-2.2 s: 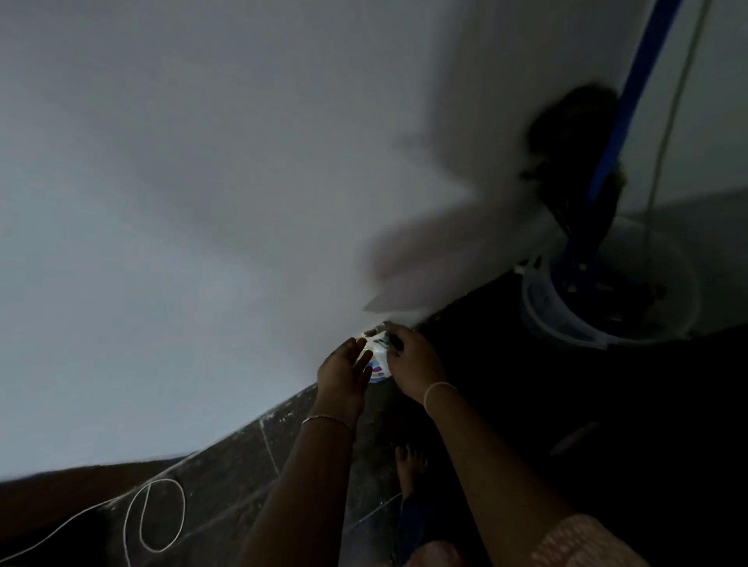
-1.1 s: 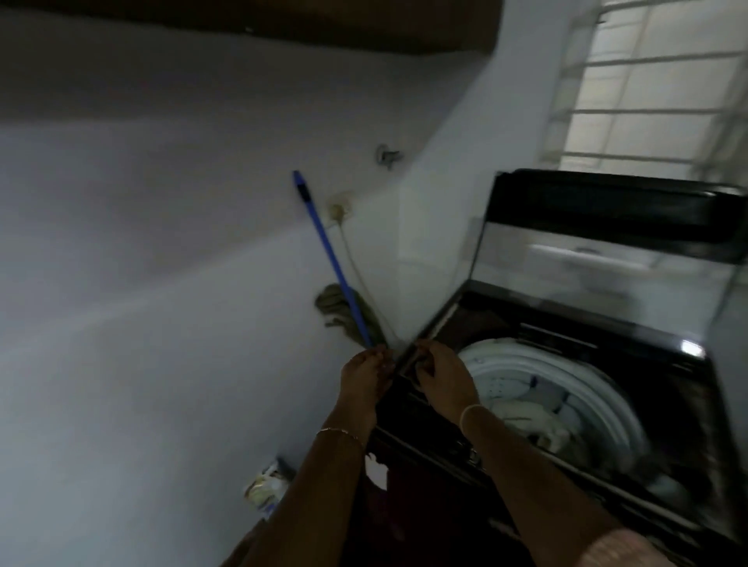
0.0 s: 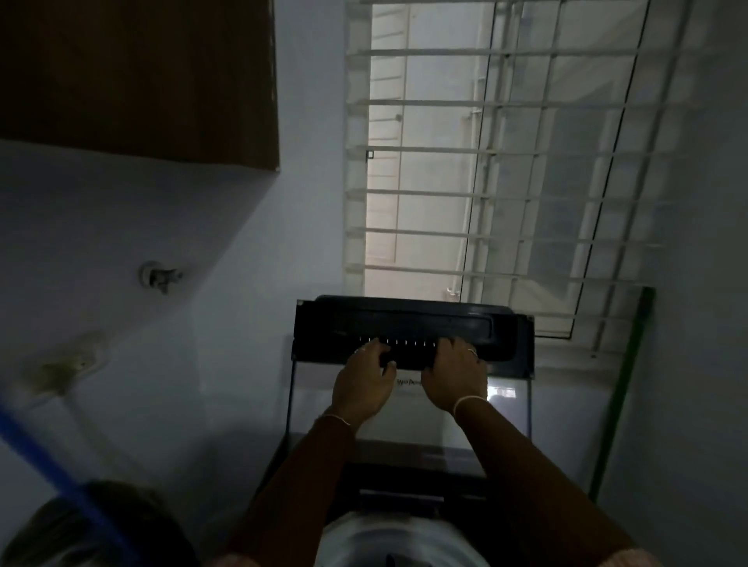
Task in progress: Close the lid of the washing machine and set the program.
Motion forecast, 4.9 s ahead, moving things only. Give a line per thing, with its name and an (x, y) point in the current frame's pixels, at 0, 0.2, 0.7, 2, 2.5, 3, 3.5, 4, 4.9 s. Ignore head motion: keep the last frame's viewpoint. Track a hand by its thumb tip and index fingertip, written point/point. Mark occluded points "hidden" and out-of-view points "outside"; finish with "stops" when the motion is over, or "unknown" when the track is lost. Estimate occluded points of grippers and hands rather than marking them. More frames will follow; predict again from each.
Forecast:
washing machine lid with glass panel: (411, 380) (409, 375) (412, 377) (412, 454) (406, 518) (402, 543) (401, 552) (400, 553) (403, 515)
left hand: (395, 359)/(390, 344) (395, 339)/(387, 308) (393, 313)/(381, 290) (421, 508)/(388, 487) outside outside outside outside outside
right hand: (426, 368)/(438, 351) (416, 333)/(432, 294) (403, 316)/(426, 304) (445, 509)/(460, 490) outside outside outside outside outside/(261, 546)

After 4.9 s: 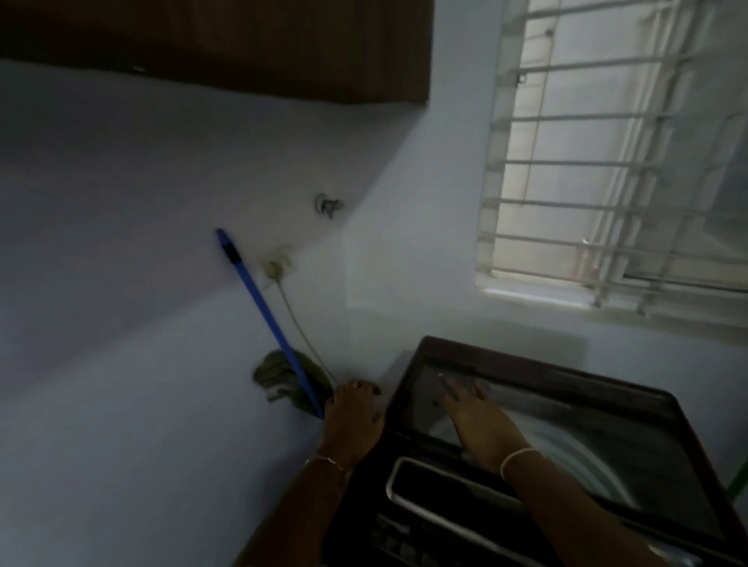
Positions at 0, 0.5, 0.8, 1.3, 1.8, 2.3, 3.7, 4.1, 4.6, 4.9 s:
left hand: (380, 412)/(376, 391) (289, 320)/(280, 295) (281, 290)/(284, 266) (288, 288)/(289, 268) (297, 283)/(299, 261) (322, 301)/(320, 267) outside/(467, 524) outside outside outside
right hand: (465, 416)/(430, 383) (346, 339)/(335, 324) (345, 334)/(337, 320) (347, 340)/(341, 330) (355, 342)/(349, 330) (356, 329)/(351, 307) outside/(605, 560) outside outside outside

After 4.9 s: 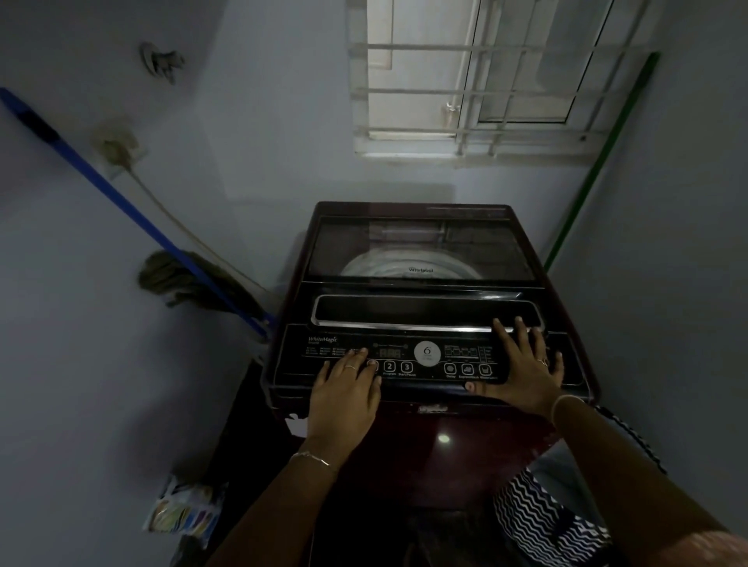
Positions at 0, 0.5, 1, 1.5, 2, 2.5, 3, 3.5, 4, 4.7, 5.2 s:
left hand: (374, 379)/(371, 370) (374, 382)/(372, 362) (389, 398)/(383, 365) (393, 398)/(385, 364) (391, 398)/(385, 364) (392, 398)/(385, 365) (389, 398)/(388, 354) (393, 403)/(392, 352) (399, 412)/(407, 356) (396, 413)/(408, 355) (400, 420)/(409, 355)

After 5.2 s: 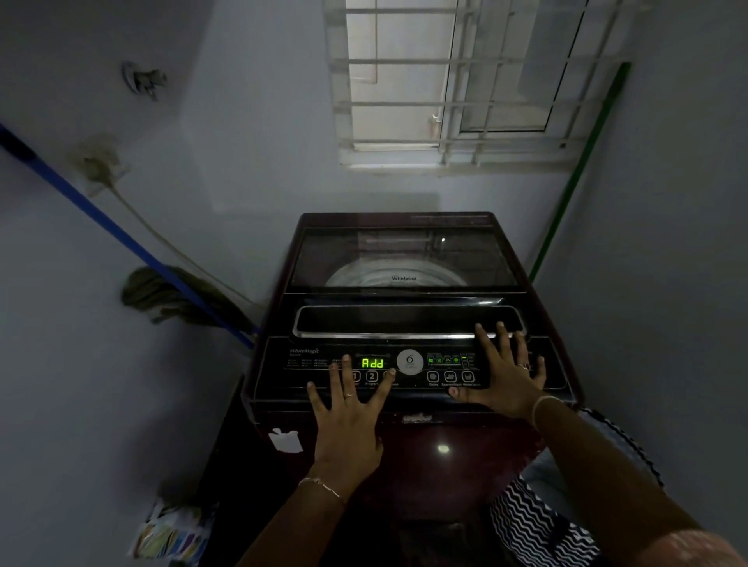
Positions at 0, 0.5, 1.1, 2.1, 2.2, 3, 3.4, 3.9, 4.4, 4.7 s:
left hand: (383, 430)/(389, 363) (384, 428)/(390, 363) (381, 427)/(389, 363) (408, 439)/(408, 379) (418, 436)/(421, 381) (430, 399)/(435, 360) (431, 409)/(433, 363) (433, 411)/(433, 363) stops

